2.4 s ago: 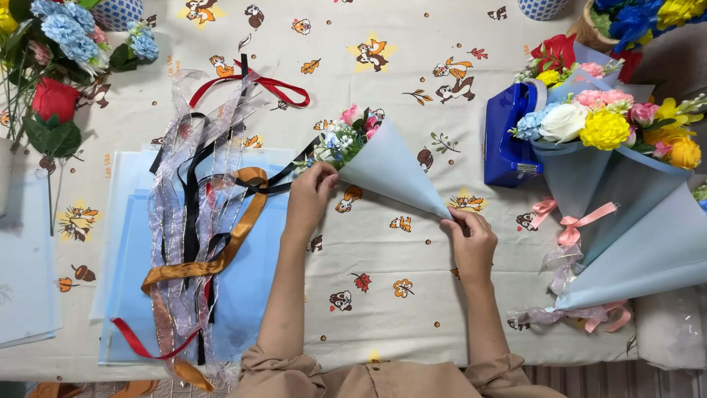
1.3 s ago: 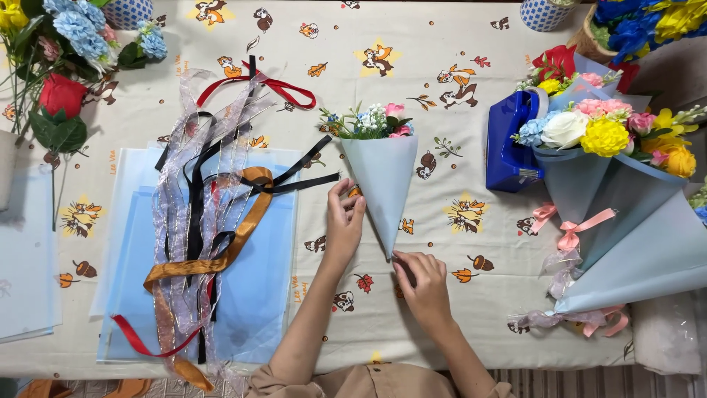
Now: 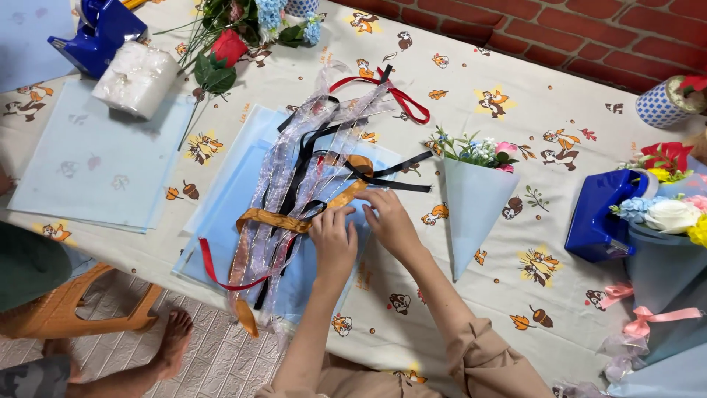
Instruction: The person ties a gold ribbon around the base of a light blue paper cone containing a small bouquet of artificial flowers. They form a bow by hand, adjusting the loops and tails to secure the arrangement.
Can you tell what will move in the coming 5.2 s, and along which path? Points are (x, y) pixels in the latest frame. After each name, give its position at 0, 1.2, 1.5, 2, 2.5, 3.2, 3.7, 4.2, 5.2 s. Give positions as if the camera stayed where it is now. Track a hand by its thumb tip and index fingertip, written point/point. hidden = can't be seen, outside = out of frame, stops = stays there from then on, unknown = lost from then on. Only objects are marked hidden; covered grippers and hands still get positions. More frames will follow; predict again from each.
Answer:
gold satin ribbon: (296, 226) (397, 252) (408, 261) (487, 274) (491, 280) (484, 277) (480, 278) (465, 272) (488, 271)
left hand: (351, 225)/(353, 214) (358, 223)/(361, 212) (471, 292)/(473, 266) (433, 263)/(438, 267) (380, 250)/(383, 257) (382, 252)/(377, 258) (436, 264)/(433, 253) (449, 269)/(443, 264) (448, 248)/(439, 250)
right hand: (365, 207)/(356, 195) (516, 273)/(514, 274) (520, 282)/(519, 282) (592, 294)/(588, 296) (589, 299)/(594, 290) (571, 291)/(578, 279) (479, 274)/(489, 271) (474, 277)/(489, 285) (500, 277)/(511, 276)

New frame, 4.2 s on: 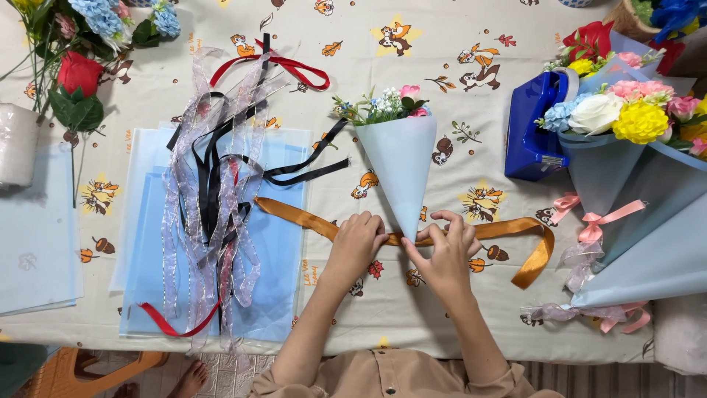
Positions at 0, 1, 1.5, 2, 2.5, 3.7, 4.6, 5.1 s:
gold satin ribbon: (398, 239) (420, 230) (421, 227) (422, 227) (426, 230) (402, 215) (443, 182) (412, 173)
left hand: (386, 237)/(378, 235) (375, 220)/(368, 224) (371, 223)/(362, 225) (303, 199)/(297, 199) (326, 197)/(338, 204) (401, 142)/(408, 147) (450, 172)/(454, 172) (394, 147)/(414, 151)
right hand: (406, 241)/(423, 245) (438, 229)/(448, 225) (451, 221)/(452, 215) (474, 235)/(475, 220) (531, 235)/(519, 220) (476, 189)/(476, 183) (443, 155)/(454, 130) (422, 206)/(434, 200)

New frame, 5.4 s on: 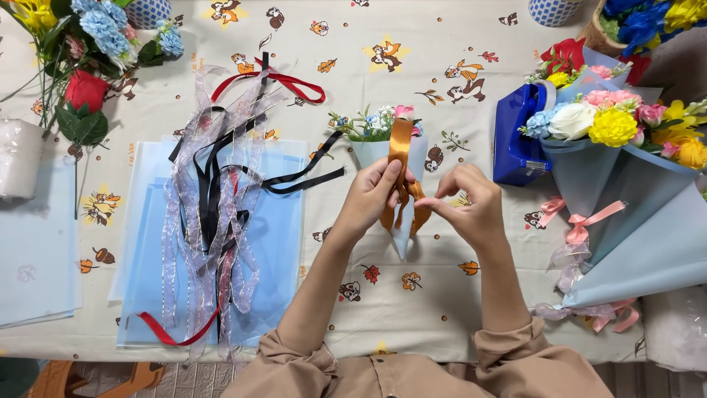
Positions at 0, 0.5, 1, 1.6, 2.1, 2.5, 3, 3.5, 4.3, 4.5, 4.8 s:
small bouquet in light blue paper cone: (389, 164) (389, 164) (389, 164) (390, 164) (392, 163) (392, 163) (392, 151) (393, 142) (397, 130) stops
gold satin ribbon: (404, 190) (430, 189) (405, 186) (401, 225) (404, 232) (402, 233) (407, 215) (406, 212) (414, 204) (420, 205) (427, 205)
left hand: (396, 161)/(412, 177) (423, 192)/(419, 186) (361, 176)/(380, 165) (309, 207)/(325, 216) (336, 210)/(333, 195) (399, 245)/(391, 234) (389, 220)/(388, 221) (387, 217)/(386, 220) (387, 219)/(386, 224) (399, 232)/(401, 237) (408, 243)/(411, 246)
right hand: (415, 198)/(439, 198) (409, 198)/(404, 177) (448, 175)/(444, 159) (498, 187)/(494, 182) (494, 207)/(497, 188) (416, 234)/(410, 223) (435, 206)/(426, 210) (420, 209)/(420, 209) (434, 191)/(434, 193) (437, 184)/(438, 187) (439, 178)/(439, 179)

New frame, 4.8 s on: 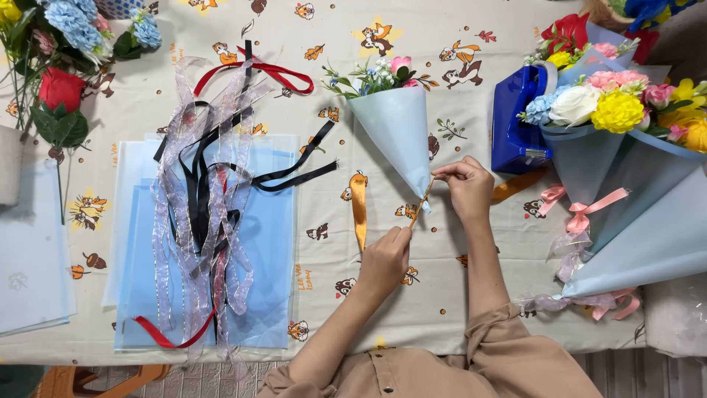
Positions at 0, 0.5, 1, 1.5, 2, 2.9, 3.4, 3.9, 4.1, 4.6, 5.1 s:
small bouquet in light blue paper cone: (394, 124) (389, 129) (390, 137) (397, 131) (402, 135) (395, 145) (392, 144) (388, 138) stops
gold satin ribbon: (423, 200) (410, 206) (411, 213) (418, 213) (432, 219) (411, 222) (408, 221) (404, 214) stops
left hand: (405, 239)/(407, 242) (380, 223)/(376, 228) (407, 234)/(400, 219) (407, 210)/(415, 217) (426, 226)/(425, 235) (382, 229)/(376, 230) (371, 221)/(369, 236) (376, 234)/(369, 238) (399, 231)/(393, 221) (397, 237)/(382, 227) (378, 237)/(369, 242)
right hand: (435, 170)/(435, 171) (437, 196)/(437, 193) (415, 214)/(420, 199) (427, 205)/(428, 215) (443, 199)/(440, 213) (437, 218)/(416, 221) (432, 219)/(411, 220) (427, 212)/(407, 213) stops

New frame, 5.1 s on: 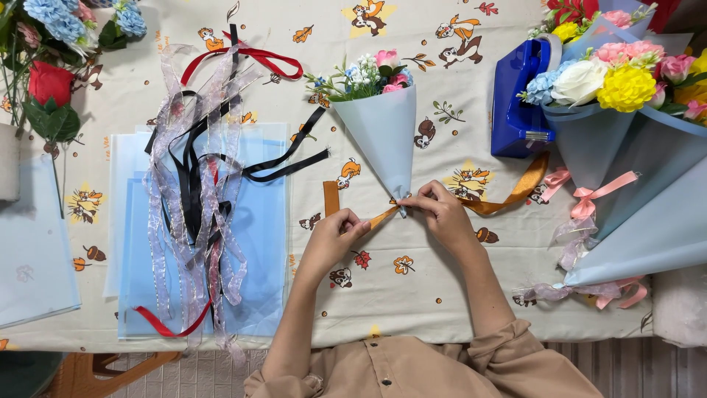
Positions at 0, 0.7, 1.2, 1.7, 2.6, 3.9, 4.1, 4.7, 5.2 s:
gold satin ribbon: (395, 205) (394, 209) (399, 195) (401, 195) (412, 195) (395, 199) stops
left hand: (368, 228)/(360, 233) (385, 234)/(385, 228) (390, 186)/(399, 189) (390, 185)/(398, 184) (410, 198)/(413, 196) (385, 187)/(390, 183) (383, 188)/(388, 185) (387, 196)/(393, 185) (395, 194)/(401, 196)
right hand: (420, 201)/(400, 203) (417, 203)/(399, 205) (420, 205)/(404, 205) (432, 191)/(429, 190) (431, 174)/(426, 171) (396, 211)/(401, 202) (397, 197)/(401, 185) (405, 201)/(400, 199) (399, 202)/(412, 194)

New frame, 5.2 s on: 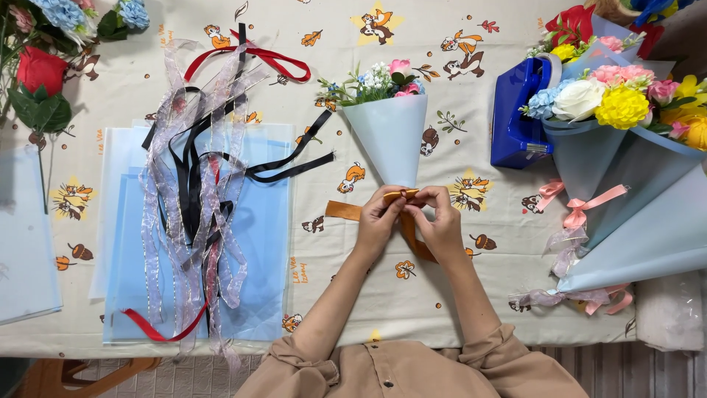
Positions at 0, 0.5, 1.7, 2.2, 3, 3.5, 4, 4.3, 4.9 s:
small bouquet in light blue paper cone: (389, 129) (382, 115) (393, 133) (395, 133) (397, 135) (399, 136) (396, 132) (397, 133) (396, 138)
gold satin ribbon: (405, 200) (393, 197) (410, 204) (413, 203) (411, 210) (408, 222) (413, 216) (411, 224) (408, 232)
left hand: (405, 197)/(411, 199) (382, 170)/(393, 175) (408, 196)/(414, 199) (406, 197)/(414, 200) (416, 205)/(420, 197) (420, 213)/(424, 209) (412, 202)/(404, 210) (416, 210)/(405, 214) (426, 224)/(416, 223)
right hand: (408, 204)/(421, 197) (442, 211)/(443, 205) (418, 213)/(416, 203) (417, 213)/(423, 202) (423, 212)/(424, 209) (428, 206)/(428, 211) (425, 229)/(420, 235) (424, 229)/(426, 220) (414, 224)/(416, 223)

